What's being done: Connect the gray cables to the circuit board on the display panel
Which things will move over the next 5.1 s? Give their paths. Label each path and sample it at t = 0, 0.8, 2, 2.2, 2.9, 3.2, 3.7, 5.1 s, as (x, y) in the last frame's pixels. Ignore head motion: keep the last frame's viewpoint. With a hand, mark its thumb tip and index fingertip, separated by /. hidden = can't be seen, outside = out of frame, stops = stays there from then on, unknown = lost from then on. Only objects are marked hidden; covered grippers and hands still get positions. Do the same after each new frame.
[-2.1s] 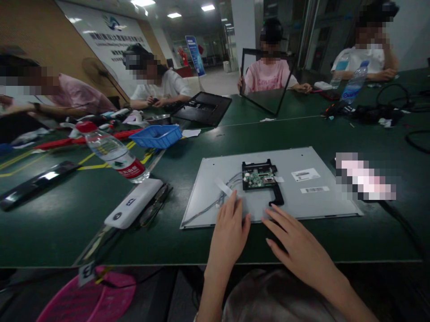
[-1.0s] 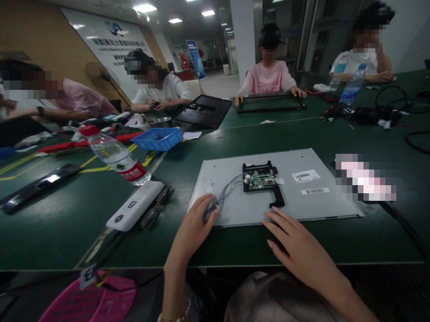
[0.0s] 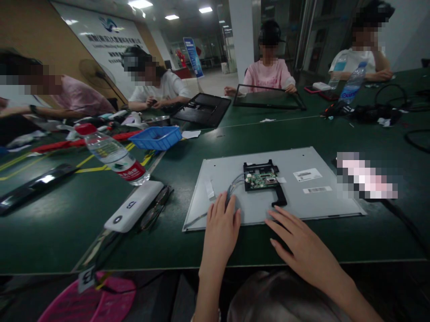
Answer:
short white tape strip: (281, 180) (281, 178) hidden hidden (295, 177) stops
left hand: (238, 212)/(237, 197) (238, 212)/(236, 198) (238, 213)/(236, 199) (238, 213)/(236, 199) (238, 213)/(237, 198) (240, 188)/(243, 176) (247, 164)/(250, 164) (245, 166)/(252, 164)
right hand: (275, 242)/(264, 221) (287, 182)/(281, 176) (249, 165)/(247, 165) (255, 156)/(254, 160) (277, 155)/(274, 157) stops

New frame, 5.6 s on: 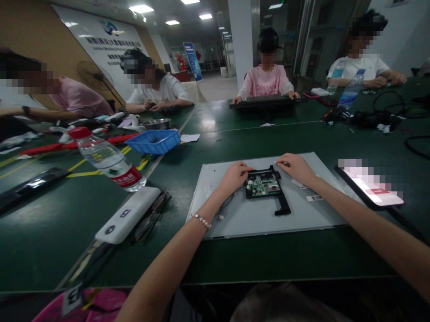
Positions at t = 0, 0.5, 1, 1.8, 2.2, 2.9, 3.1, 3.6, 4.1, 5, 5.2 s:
short white tape strip: (298, 184) (298, 184) (298, 184) (298, 184) (298, 184) (298, 184) (298, 184) (298, 184) (298, 184) (294, 183) (289, 181)
left hand: (247, 172)/(254, 170) (245, 170)/(248, 170) (245, 171)/(247, 171) (245, 170)/(248, 170) (244, 169)/(247, 171) (244, 170)/(247, 171) (244, 170)/(247, 171) (244, 172)/(247, 167) (240, 166)/(244, 163) (271, 194)/(278, 184) (271, 194)/(278, 184)
right hand: (280, 164)/(275, 165) (279, 164)/(275, 164) (278, 162)/(275, 163) (254, 168)/(253, 170) (253, 168)/(250, 170) (253, 169)/(249, 171) (254, 170)/(250, 172) (254, 170)/(249, 172) (269, 163)/(263, 163) (296, 182)/(294, 181) (292, 179)/(289, 178)

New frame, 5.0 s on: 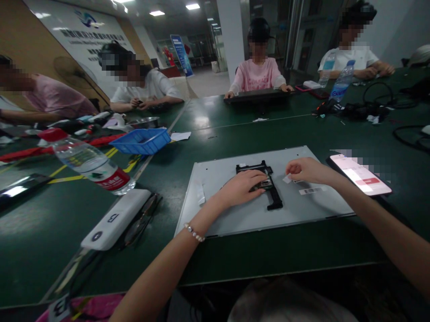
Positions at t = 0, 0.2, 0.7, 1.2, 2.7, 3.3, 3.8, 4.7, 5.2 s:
long white tape strip: (201, 194) (201, 194) (201, 194) (201, 194) (200, 194) (212, 184) (224, 197) (225, 197) (222, 195)
short white tape strip: (288, 179) (282, 177) (276, 181) stops
left hand: (264, 191)/(271, 181) (264, 191)/(271, 181) (266, 191)/(274, 180) (267, 192)/(275, 181) (204, 186)/(206, 184) (213, 181)/(213, 178) (222, 187)/(222, 184) (224, 200)/(226, 196) (219, 194)/(218, 196)
right hand: (289, 177)/(287, 176) (285, 175)/(282, 174) (277, 180)/(275, 179) (276, 180)/(274, 179) (276, 177)/(271, 177) (275, 178)/(270, 178) (276, 174)/(270, 174) (227, 220)/(226, 215) (229, 215)/(225, 214)

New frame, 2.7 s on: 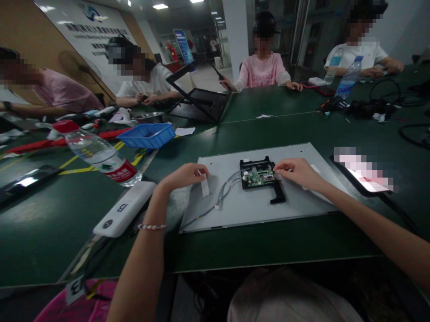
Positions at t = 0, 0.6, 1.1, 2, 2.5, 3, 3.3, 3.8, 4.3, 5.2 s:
long white tape strip: (205, 186) (217, 177) (228, 189) (228, 190) (225, 187) (226, 189) (226, 189) (224, 188) (224, 187) (218, 185)
left hand: (208, 179)/(209, 178) (217, 174)/(217, 172) (226, 180)/(225, 178) (228, 193)/(230, 190) (223, 187)/(221, 189) (221, 186)/(220, 189) (220, 186)/(219, 188) (216, 183)/(213, 185) (218, 173)/(217, 176) (212, 175)/(214, 177)
right hand: (279, 171)/(274, 172) (278, 173)/(272, 173) (279, 169)/(273, 169) (231, 211)/(229, 207) (233, 207)/(229, 206) (236, 206)/(236, 208) (238, 208)/(237, 209) (239, 207)/(237, 208) (240, 205)/(236, 204) (240, 205)/(235, 203)

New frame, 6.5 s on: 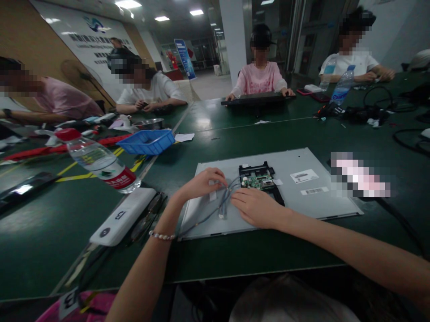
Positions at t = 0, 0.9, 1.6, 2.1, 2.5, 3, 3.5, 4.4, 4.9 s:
long white tape strip: (213, 195) (213, 195) (213, 195) hidden hidden hidden (212, 192) (224, 198) (223, 197)
left hand: (225, 186)/(228, 188) (224, 189)/(229, 185) (224, 189)/(228, 186) (229, 188)/(231, 181) (230, 188)/(231, 182) (228, 183)/(229, 179) (212, 181)/(214, 181) (222, 185)/(221, 187) (224, 191)/(225, 190)
right hand: (239, 210)/(231, 204) (232, 208)/(228, 194) (239, 206)/(235, 200) (236, 201)/(234, 193) (241, 202)/(238, 198) (240, 201)/(233, 194) (238, 210)/(231, 204) (239, 209)/(225, 198) (235, 217)/(226, 209)

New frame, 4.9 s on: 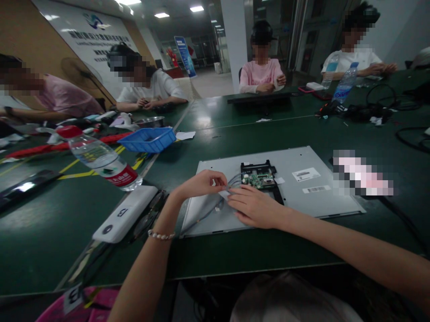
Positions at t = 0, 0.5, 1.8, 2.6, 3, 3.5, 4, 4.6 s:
long white tape strip: (225, 194) (227, 196) (225, 193) (220, 189) (216, 182) (215, 183) stops
short white tape strip: (279, 180) (279, 180) (279, 179) (278, 180) (285, 171) stops
left hand: (226, 189)/(226, 188) (225, 194)/(224, 190) (220, 183)/(218, 182) (216, 181)/(216, 183) (211, 174)/(213, 176) (213, 174)/(215, 172) (217, 174)/(216, 172) (219, 174)/(216, 171)
right hand: (236, 215)/(227, 206) (236, 215)/(230, 209) (282, 174)/(278, 174) (283, 183)/(279, 180) (289, 170)/(288, 172) (280, 158)/(276, 156) (248, 165)/(245, 166) (282, 159)/(276, 158)

